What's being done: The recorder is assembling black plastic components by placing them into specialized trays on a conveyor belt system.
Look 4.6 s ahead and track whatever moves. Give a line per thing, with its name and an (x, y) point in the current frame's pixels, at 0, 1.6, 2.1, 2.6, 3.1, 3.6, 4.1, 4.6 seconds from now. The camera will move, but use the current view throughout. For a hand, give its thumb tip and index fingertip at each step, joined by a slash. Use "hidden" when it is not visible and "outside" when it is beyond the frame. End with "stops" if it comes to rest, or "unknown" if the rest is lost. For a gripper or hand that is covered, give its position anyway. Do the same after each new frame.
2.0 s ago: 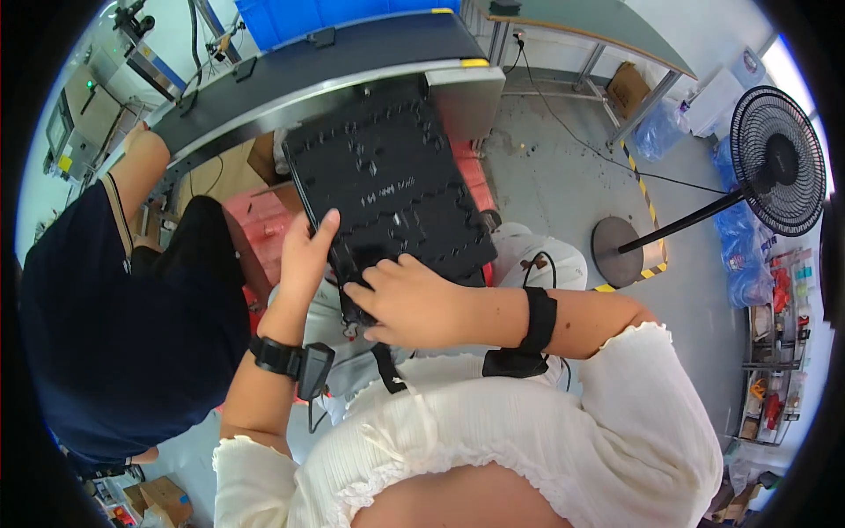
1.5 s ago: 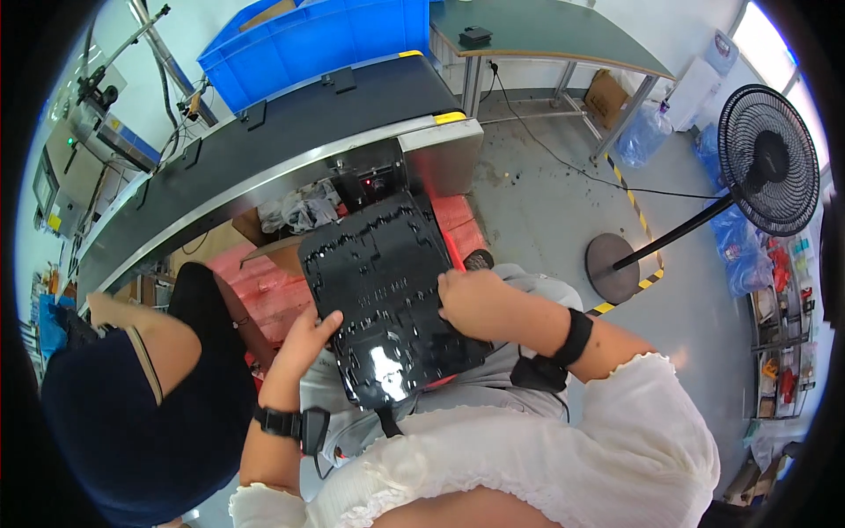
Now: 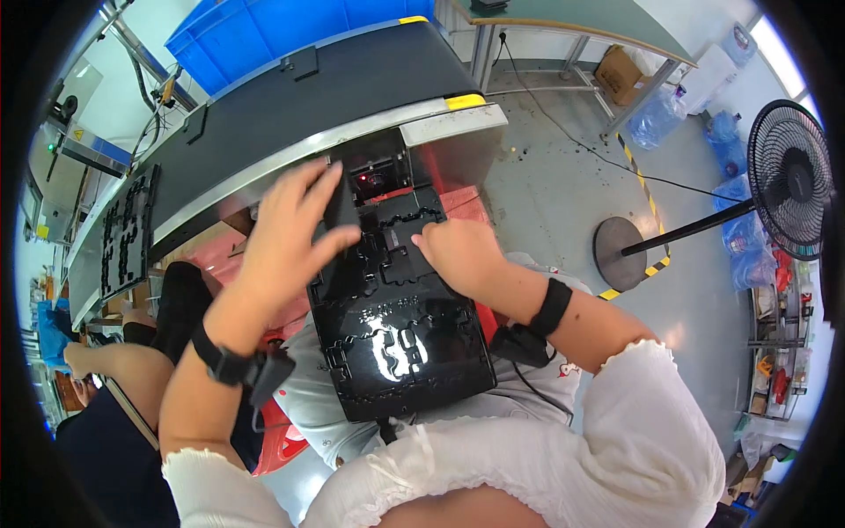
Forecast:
black molded tray: (128, 231) (128, 231) (128, 231) (345, 116) (392, 322) (392, 305) stops
flat black plastic component: (338, 205) (341, 262) (341, 262) (341, 262) hidden hidden hidden hidden
flat black plastic component: (302, 65) (444, 336) (437, 329) (443, 334) hidden hidden hidden hidden
flat black plastic component: (195, 124) (393, 172) (362, 352) (366, 353) hidden hidden hidden hidden
flat black plastic component: hidden hidden hidden (147, 177) (147, 177) (147, 177) (314, 65) (344, 65)
flat black plastic component: hidden hidden hidden hidden (95, 244) (95, 244) (95, 244) (200, 126)
left hand: (348, 236)/(336, 168) (387, 172)/(390, 94) (382, 392)/(375, 351) (374, 377)/(345, 333) (320, 317)/(300, 305) (314, 313)/(299, 291) (162, 142)/(153, 117) (216, 127)/(210, 100)
right hand: (412, 243)/(438, 248) (448, 350)/(476, 362) (443, 395)/(441, 351) (427, 166)/(415, 144) (416, 344)/(417, 287) (426, 314)/(419, 258) (310, 70)/(296, 32) (356, 60)/(346, 38)

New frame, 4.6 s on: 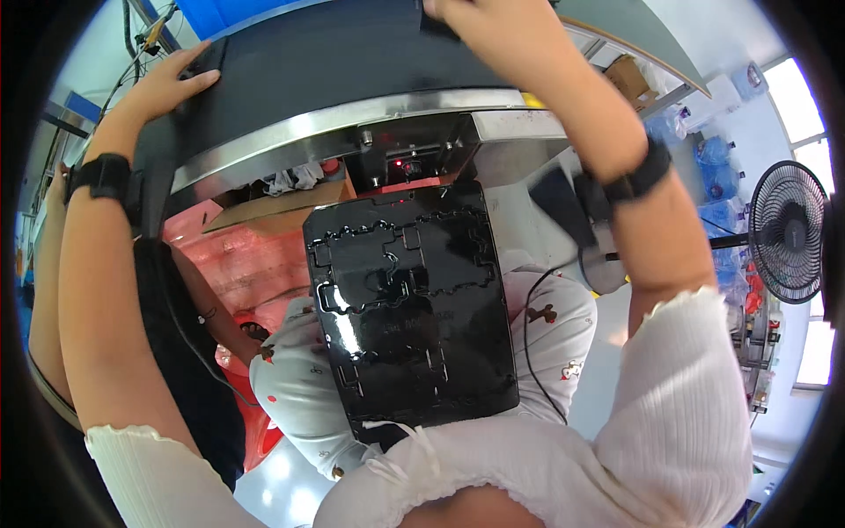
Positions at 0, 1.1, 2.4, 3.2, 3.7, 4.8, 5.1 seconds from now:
black molded tray: hidden (42, 291) (42, 291) (42, 291) (265, 119) (424, 318) (425, 324)
flat black plastic component: (437, 18) (463, 251) (463, 251) (463, 251) (463, 251) hidden hidden
flat black plastic component: (206, 61) (374, 269) (376, 270) (376, 270) (376, 270) hidden hidden
flat black plastic component: hidden (200, 52) (472, 336) (468, 346) (478, 360) hidden hidden
flat black plastic component: hidden (89, 140) (231, 69) (390, 384) (402, 384) hidden hidden
left hand: (213, 71)/(210, 39) (379, 301)/(371, 249) (260, 73)/(231, 48) (400, 389)/(386, 342) (218, 171)/(258, 189) (319, 287)/(317, 303) (333, 312)/(328, 336)
right hand: (439, 17)/outside (352, 79)/(348, 57) (478, 365)/(463, 338) (468, 403)/(464, 357) (492, 399)/(493, 374) (478, 270)/(483, 247) (491, 284)/(494, 260)

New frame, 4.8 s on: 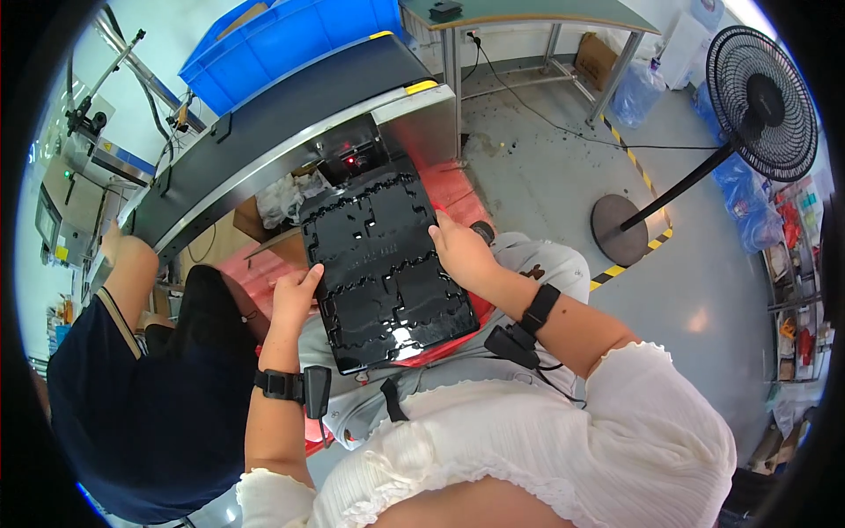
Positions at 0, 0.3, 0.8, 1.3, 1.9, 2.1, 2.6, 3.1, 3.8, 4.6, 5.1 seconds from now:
black molded tray: hidden hidden hidden hidden hidden (106, 272) (106, 272) (106, 272) (106, 272) (106, 272) (308, 176)
flat black plastic component: (222, 128) (222, 128) (222, 128) (325, 46) (403, 208) (402, 212) (398, 204) stops
flat black plastic component: (164, 181) (164, 181) (164, 181) (249, 103) (325, 185) (331, 237) (331, 234) (339, 230) (339, 230) (339, 230) hidden
flat black plastic component: hidden (229, 107) (229, 107) (229, 107) (229, 107) (229, 107) (229, 107) (316, 68) (413, 274) (426, 284) (430, 283)
flat black plastic component: hidden hidden hidden hidden (172, 160) (172, 160) (172, 160) (219, 123) (315, 165) (362, 307) (362, 307)
left hand: (318, 265)/(321, 284) (327, 280)/(328, 305) (227, 155)/(226, 152) (250, 122)/(245, 104) (335, 224)/(324, 173) (347, 273)/(338, 234) (350, 261)/(339, 225) (235, 129)/(223, 109) (333, 192)/(313, 145) (358, 298)/(339, 263) (235, 216)/(253, 208)
right hand: (430, 228)/(439, 215) (441, 236)/(448, 222) (318, 80)/(312, 61) (332, 49)/(330, 38) (406, 240)/(394, 217) (412, 244)/(409, 223) (349, 153)/(346, 144) (326, 77)/(320, 56) (437, 298)/(418, 279) (453, 347)/(438, 299) (461, 311)/(458, 267)

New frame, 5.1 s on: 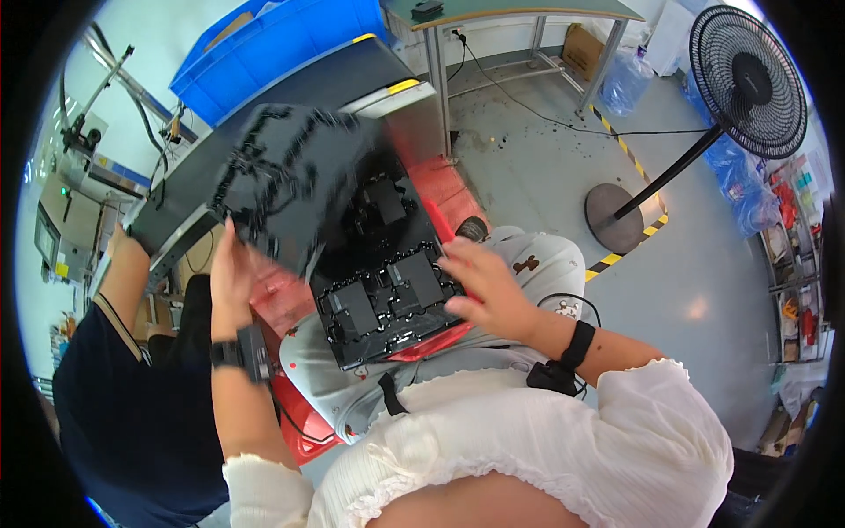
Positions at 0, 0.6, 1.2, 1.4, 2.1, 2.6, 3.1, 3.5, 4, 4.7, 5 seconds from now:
black molded tray: (293, 182) (373, 265) (384, 272) stops
flat black plastic component: (158, 193) (158, 193) (158, 193) (158, 193) (306, 72) (384, 208) (389, 212) (387, 202) stops
flat black plastic component: hidden (142, 187) (142, 187) (142, 187) (216, 132) (241, 135) (318, 234) (323, 231) stops
flat black plastic component: hidden hidden hidden (123, 227) (123, 227) (123, 227) (123, 227) (123, 227) (284, 83) (415, 270) (412, 281)
flat black plastic component: hidden hidden hidden hidden hidden hidden (139, 199) (139, 199) (139, 199) (203, 154) (221, 159)
left hand: (226, 227)/(242, 218) (303, 271)/(312, 281) (322, 293)/(331, 302) (290, 275)/(290, 268) (225, 145)/(219, 126) (270, 134)/(238, 134) (353, 256)/(327, 216) (349, 255)/(340, 226) (242, 178)/(229, 151) (208, 155)/(198, 140) (233, 157)/(210, 148)
right hand: (450, 305)/(444, 261) (401, 219)/(419, 216) (428, 230)/(439, 227) (378, 136)/(382, 118) (316, 76)/(311, 56) (389, 211)/(376, 190) (399, 233)/(392, 204) (285, 99)/(290, 90) (296, 89)/(287, 69) (424, 274)/(406, 254) (430, 304)/(400, 269)

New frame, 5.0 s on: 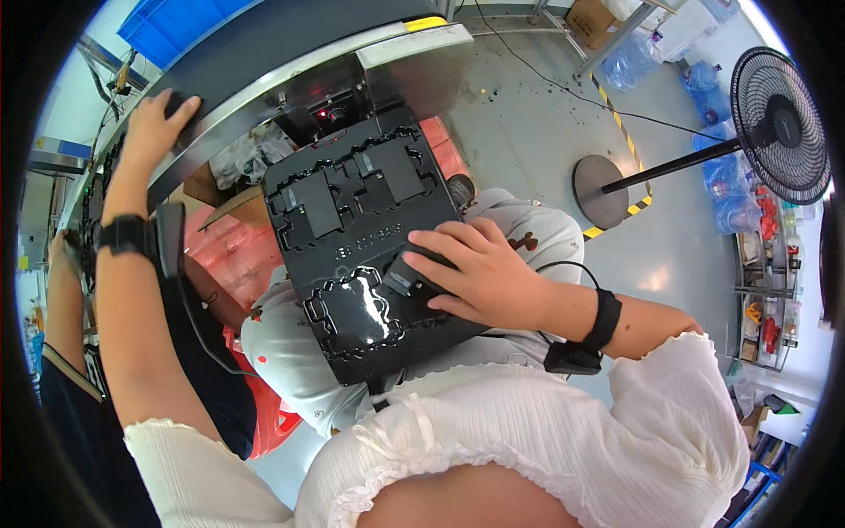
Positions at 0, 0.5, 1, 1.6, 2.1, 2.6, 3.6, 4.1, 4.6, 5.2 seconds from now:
black molded tray: (87, 211) (87, 211) (87, 211) (287, 202) (387, 263) (383, 248) stops
flat black plastic component: (420, 271) (420, 270) (427, 261) (443, 271) hidden hidden hidden hidden hidden hidden
flat black plastic component: (177, 106) (358, 311) (361, 309) (361, 309) hidden hidden hidden hidden hidden hidden
flat black plastic component: hidden hidden (70, 229) (70, 229) (70, 229) (70, 229) (70, 229) outside (388, 168) (399, 167)
flat black plastic component: hidden hidden hidden hidden hidden (77, 203) (77, 203) (176, 85) (213, 59) (316, 202)
left hand: (192, 102)/(165, 91) (370, 334)/(356, 280) (308, 266)/(286, 236) (187, 246)/(200, 222) (301, 269)/(301, 250) (300, 254)/(304, 231) (151, 137)/(155, 118) (181, 86)/(178, 62) (243, 67)/(220, 44) (364, 245)/(320, 183)
right hand: (440, 300)/(411, 261) (425, 288)/(430, 242) (437, 340)/(432, 295) (509, 223)/(511, 188) (432, 202)/(459, 158) (430, 191)/(420, 176) outside outside (408, 172)/(386, 148) (351, 136)/(353, 117)

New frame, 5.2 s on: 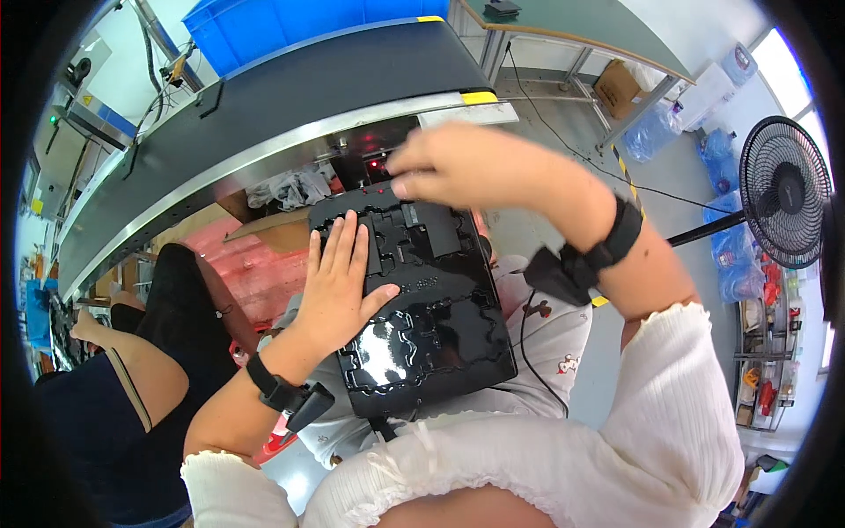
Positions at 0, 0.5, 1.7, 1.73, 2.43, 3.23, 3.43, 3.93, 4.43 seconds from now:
black molded tray: hidden (93, 234) (93, 234) (93, 234) (93, 234) (302, 114) (359, 256) (392, 272) (395, 272)
flat black plastic component: (209, 100) (209, 100) (457, 313) (455, 314) (452, 318) (466, 331) hidden hidden hidden
flat black plastic component: (129, 161) (129, 161) (253, 77) (250, 78) (378, 348) (386, 350) hidden hidden hidden
left hand: (392, 292)/(360, 228) (404, 294)/(367, 233) (257, 87)/(246, 68) (258, 89)/(246, 69) (391, 375)/(376, 318) (343, 344)/(318, 298) (273, 303)/(280, 294) (324, 273)/(328, 268) (322, 275)/(322, 268)
right hand: (401, 192)/(403, 174) (276, 63)/(272, 35) (468, 340)/(453, 303) (466, 338)/(450, 300) (471, 354)/(452, 337) (365, 194)/(348, 179) (387, 444)/(379, 407) (436, 296)/(420, 249) (466, 254)/(449, 237)

